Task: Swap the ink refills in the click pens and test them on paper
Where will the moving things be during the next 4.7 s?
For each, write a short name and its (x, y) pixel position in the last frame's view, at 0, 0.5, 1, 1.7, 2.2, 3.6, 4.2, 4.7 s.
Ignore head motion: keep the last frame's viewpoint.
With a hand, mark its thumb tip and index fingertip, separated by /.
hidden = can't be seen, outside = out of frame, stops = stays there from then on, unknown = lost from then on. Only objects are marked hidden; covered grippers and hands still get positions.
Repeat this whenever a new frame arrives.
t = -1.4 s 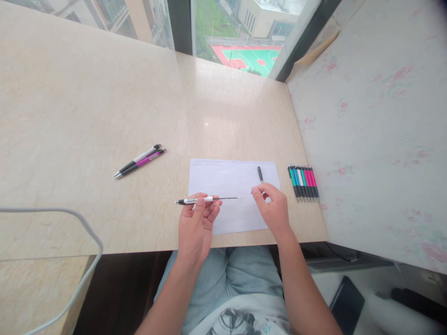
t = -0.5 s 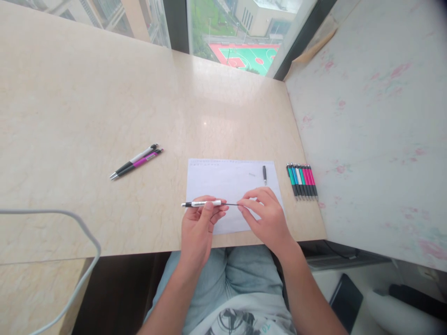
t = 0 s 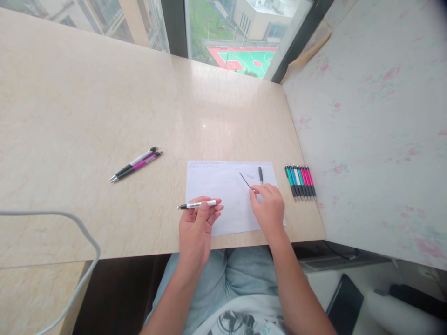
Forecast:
white pen barrel with black clip: (198, 205) (199, 204) (212, 210) (202, 207) (205, 206) (216, 200) (218, 175) (218, 181)
small white click mechanism piece: hidden hidden hidden (232, 196) (234, 176) stops
left hand: (205, 202)/(208, 200) (206, 202)/(210, 200) (223, 211)/(224, 208) (215, 206)/(215, 206) (216, 207)/(217, 207) (223, 205)/(213, 185) (224, 181)/(219, 165) (234, 227)/(231, 234)
right hand: (253, 191)/(250, 190) (252, 193)/(247, 189) (227, 213)/(222, 205) (233, 196)/(231, 202) (239, 180)/(234, 177) (242, 217)/(235, 211) (260, 206)/(254, 199) (257, 214)/(254, 223)

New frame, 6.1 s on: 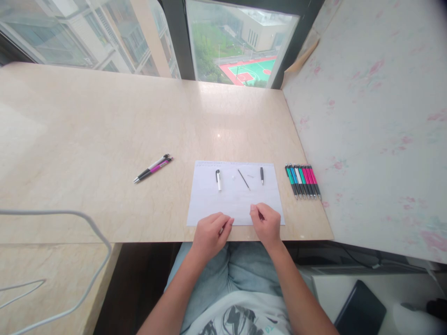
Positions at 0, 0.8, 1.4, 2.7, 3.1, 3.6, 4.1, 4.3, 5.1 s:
white pen barrel with black clip: (219, 181) (217, 178) (213, 174) (213, 196) (214, 198) stops
small white click mechanism piece: (234, 178) (234, 178) (234, 178) (231, 199) (234, 202) (233, 203) (233, 203) hidden hidden
left hand: (230, 222)/(229, 231) (221, 178)/(212, 169) (216, 183)/(215, 169) (214, 200)/(214, 196) (218, 201)/(217, 198) stops
right hand: (253, 207)/(258, 223) (253, 208)/(258, 223) (256, 208)/(254, 220) (233, 199)/(230, 195) (237, 206)/(234, 202) (238, 205)/(236, 202) (235, 206)/(233, 204) (235, 206)/(233, 205) (248, 196)/(245, 195)

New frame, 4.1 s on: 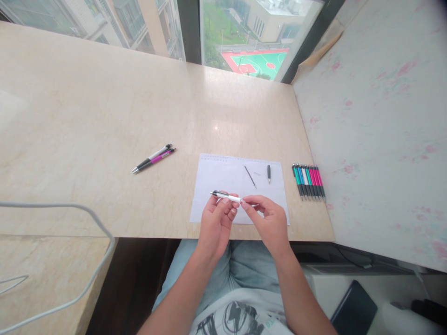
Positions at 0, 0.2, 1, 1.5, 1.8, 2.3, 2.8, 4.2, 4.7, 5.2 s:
white pen barrel with black clip: (226, 196) (227, 197) (224, 196) (222, 196) (222, 196) (215, 193) (214, 193) (228, 201) (227, 201) (218, 196)
thin ink refill: (251, 177) (251, 177) (251, 177) (250, 177) (247, 177) (252, 196) (252, 203) (250, 205) (248, 205) (239, 197)
left hand: (230, 199)/(228, 196) (231, 200)/(229, 197) (227, 200)/(227, 196) (226, 199)/(225, 195) (226, 199)/(225, 195) (219, 197)/(218, 193) (219, 197)/(217, 194) (235, 206)/(233, 200) (233, 205)/(232, 200) (222, 198)/(221, 194)
right hand: (244, 205)/(242, 203) (245, 205)/(242, 204) (257, 195)/(253, 193) (256, 185)/(253, 179) (257, 184)/(252, 182) (268, 204)/(265, 205) (270, 210)/(266, 212) (261, 203)/(263, 220) (258, 203)/(263, 223) (267, 179)/(260, 174)

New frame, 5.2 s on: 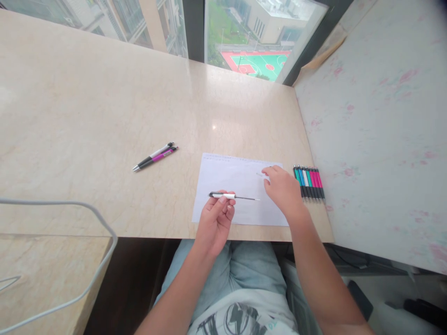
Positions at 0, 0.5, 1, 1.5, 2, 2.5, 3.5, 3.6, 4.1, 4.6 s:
black pen grip section: (271, 173) (271, 173) (271, 173) (271, 173) (271, 173) (271, 174) (274, 195) (275, 194) (259, 196) (253, 197)
small metal spring: (259, 174) (256, 177) (262, 192) (255, 196) (252, 195) (252, 194) (252, 194) (252, 194) hidden hidden
right hand: (269, 180)/(263, 175) (262, 183)/(257, 181) (267, 195)/(268, 194) (258, 199)/(258, 196) (253, 201)/(255, 193) (272, 180)/(274, 179) (286, 198)/(285, 192) (287, 197)/(286, 192) (270, 200)/(268, 196) (265, 200)/(262, 196)

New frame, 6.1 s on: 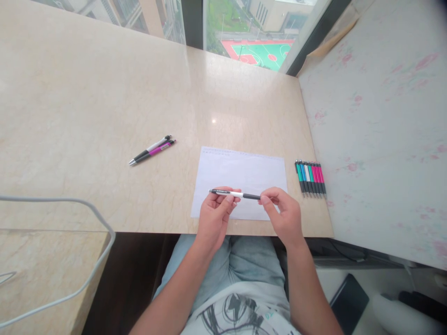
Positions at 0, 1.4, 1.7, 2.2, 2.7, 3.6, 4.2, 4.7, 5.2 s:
white pen barrel with black clip: (227, 193) (228, 192) (227, 189) (297, 195) (309, 196) (313, 195) (308, 195) (289, 183) (257, 160)
black pen grip section: (254, 197) (254, 200) (240, 214) (276, 214) (279, 213) (282, 213) (291, 208) (259, 177) (240, 158)
left hand: (233, 196)/(231, 191) (234, 196)/(234, 192) (237, 199)/(238, 196) (252, 213)/(255, 208) (245, 207)/(248, 203) (243, 204)/(246, 200) (220, 189)/(225, 181) (222, 196)/(222, 179) (222, 197)/(220, 181)
right hand: (264, 197)/(261, 203) (263, 197)/(262, 218) (249, 206)/(243, 216) (311, 184)/(304, 189) (320, 188)/(314, 205) (330, 188)/(320, 205) (307, 191)/(317, 175) (265, 168)/(261, 178) (236, 150)/(239, 163)

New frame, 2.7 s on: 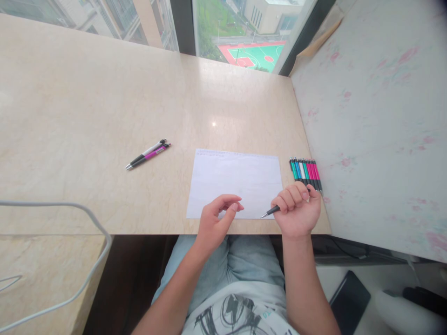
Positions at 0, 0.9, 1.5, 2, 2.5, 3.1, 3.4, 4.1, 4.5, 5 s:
white pen barrel with black clip: (300, 193) (304, 191) (299, 192) (279, 181) (250, 160) (245, 160) (245, 160) (252, 165) (250, 159) (246, 160)
black pen grip section: (272, 211) (274, 211) (283, 206) (250, 176) (233, 158) (230, 160) (230, 160) (234, 157) (232, 160) (229, 159)
left hand: (237, 206)/(240, 202) (235, 203)/(238, 199) (214, 190)/(218, 181) (216, 196)/(216, 180) stops
right hand: (310, 184)/(306, 201) (319, 184)/(311, 201) (298, 188)/(307, 172) (256, 166)/(253, 177) (229, 151)/(233, 163) (227, 152)/(231, 164) (228, 152)/(232, 164) (232, 150)/(230, 155) (229, 150)/(233, 163) (226, 151)/(230, 163)

